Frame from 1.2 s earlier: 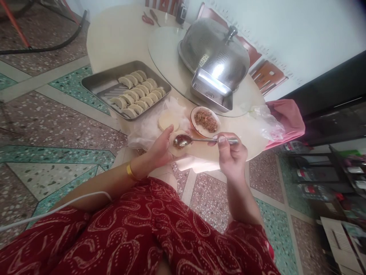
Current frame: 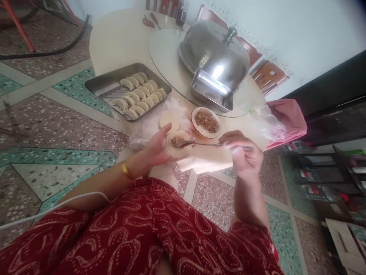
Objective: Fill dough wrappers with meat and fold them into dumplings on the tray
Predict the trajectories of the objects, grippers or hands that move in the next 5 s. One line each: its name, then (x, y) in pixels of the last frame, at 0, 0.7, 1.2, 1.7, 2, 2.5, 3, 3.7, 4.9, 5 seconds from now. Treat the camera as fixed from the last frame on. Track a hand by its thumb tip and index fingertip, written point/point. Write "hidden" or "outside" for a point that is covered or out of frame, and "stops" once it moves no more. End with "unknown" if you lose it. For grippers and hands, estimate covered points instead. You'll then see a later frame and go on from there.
metal spoon: (212, 144) (203, 138) (200, 137) (200, 137) (219, 130) (214, 140) (212, 130) stops
dumpling wrapper with meat filling: (178, 143) (171, 136) (173, 137) (174, 139) (174, 142) (188, 157) (190, 170) (189, 161) (189, 157) (185, 157)
left hand: (173, 124)/(191, 130) (160, 123)/(174, 117) (164, 123)/(179, 120) (166, 124)/(182, 124) (167, 126)/(183, 129) (187, 138)/(201, 147) (192, 151)/(202, 159) (189, 150)/(199, 152) (182, 140)/(199, 145) (179, 139)/(196, 143)
right hand: (231, 148)/(223, 147) (225, 137)/(219, 143) (219, 138)/(215, 142) (213, 138)/(215, 139) (228, 135)/(227, 135) (216, 150)/(215, 146) (195, 160)/(194, 161) (248, 146)/(243, 141) (205, 150)/(194, 143) (203, 148)/(193, 142)

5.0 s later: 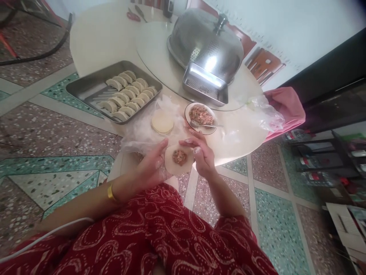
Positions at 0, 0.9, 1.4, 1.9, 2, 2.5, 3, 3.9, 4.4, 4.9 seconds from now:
dumpling wrapper with meat filling: (179, 157) (174, 149) (176, 146) (181, 147) (181, 146) (175, 146) (172, 137) (177, 152) (178, 153) (169, 150)
left hand: (172, 139)/(190, 141) (161, 130)/(183, 132) (163, 128)/(183, 131) (170, 129)/(189, 132) (169, 128)/(190, 132) (163, 126)/(185, 131) (156, 120)/(179, 121) (164, 130)/(189, 143) (167, 131)/(190, 143) (160, 125)/(184, 132)
right hand: (197, 147)/(186, 141) (199, 156)/(189, 147) unknown

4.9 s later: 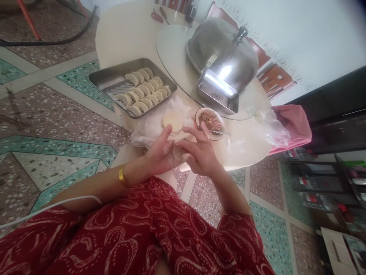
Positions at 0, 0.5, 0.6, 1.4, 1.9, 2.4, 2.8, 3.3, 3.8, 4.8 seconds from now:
dumpling wrapper with meat filling: (180, 150) (180, 140) (179, 140) (187, 146) (188, 151) (178, 158) (177, 157) (180, 156) (180, 149) (168, 145)
left hand: (174, 124)/(196, 134) (168, 120)/(195, 129) (166, 119)/(193, 127) (183, 129)/(200, 132) (191, 137)/(204, 137) (183, 151)/(190, 155) (184, 160)/(187, 157) (181, 148)/(188, 153) (178, 146)/(185, 139) (162, 147)/(162, 144)
right hand: (185, 155)/(174, 147) (174, 171)/(167, 150) (172, 171)/(165, 151) (196, 156)/(195, 153) (182, 161)/(186, 161) (180, 166)/(176, 167) (181, 159)/(179, 158) (181, 154)/(179, 145) (184, 153)/(179, 151) (173, 149)/(175, 142)

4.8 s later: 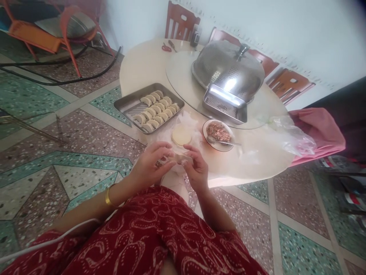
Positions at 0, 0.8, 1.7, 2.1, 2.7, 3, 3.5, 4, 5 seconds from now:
dumpling wrapper with meat filling: (177, 158) (178, 159) (176, 159) (173, 163) (171, 159) (170, 158) (170, 162) (168, 159) (166, 160)
left hand: (172, 160)/(172, 157) (175, 157)/(173, 159) (171, 158)/(171, 158) (170, 159)/(171, 161) (169, 160)/(168, 159) (164, 158)/(161, 160) (165, 158)/(162, 164) (162, 160)/(164, 163) (162, 162)/(160, 160)
right hand: (182, 162)/(183, 156) (181, 163)/(181, 157) (182, 161)/(179, 157) (175, 165)/(175, 163) (175, 161)/(171, 156) (176, 160)/(173, 156) (169, 167)/(167, 163) (167, 166)/(168, 161) (169, 163)/(165, 159)

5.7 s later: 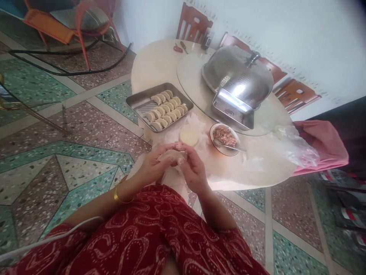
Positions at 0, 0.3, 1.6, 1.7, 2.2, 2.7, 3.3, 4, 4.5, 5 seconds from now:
left hand: (175, 157)/(179, 147) (175, 151)/(180, 151) (174, 156)/(178, 154) (174, 156)/(178, 155) (174, 157)/(178, 157) (176, 162)/(177, 159) (175, 160)/(175, 154) (175, 158)/(177, 157) (179, 162)/(180, 161) (179, 160)/(178, 157)
right hand: (181, 160)/(177, 148) (188, 159)/(186, 149) (183, 164)/(179, 166) (182, 166)/(177, 168) (189, 162)/(187, 159) (185, 158)/(181, 159) (181, 157)/(179, 158) (188, 163)/(185, 159) (188, 156)/(185, 158) (187, 158)/(181, 158)

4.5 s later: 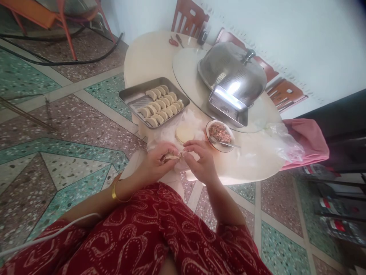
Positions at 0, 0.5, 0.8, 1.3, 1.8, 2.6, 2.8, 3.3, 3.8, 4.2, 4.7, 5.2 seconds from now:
dumpling wrapper with meat filling: (173, 157) (172, 155) (172, 154) (172, 153) (176, 155) (187, 170) (187, 174) (190, 171) (191, 172) (189, 172) (189, 178) (188, 173)
left hand: (176, 158)/(177, 158) (176, 157)/(174, 154) (176, 156)/(180, 151) (176, 155)/(174, 152) (180, 156)/(179, 154) (188, 170)/(188, 172) (189, 176)/(191, 175) (190, 171)/(191, 169) (191, 172)/(192, 169) (192, 175)/(192, 171) (193, 179)/(190, 178) (186, 171)/(185, 169)
right hand: (185, 153)/(182, 155) (184, 154)/(178, 155) (185, 157)/(177, 156) (181, 162)/(183, 152) (192, 160)/(189, 147) (189, 152)/(181, 145) (187, 152)/(180, 146) (198, 153)/(189, 145) (198, 154)/(188, 146) (195, 155)/(186, 146) (192, 156)/(186, 148) (198, 155)/(188, 147)

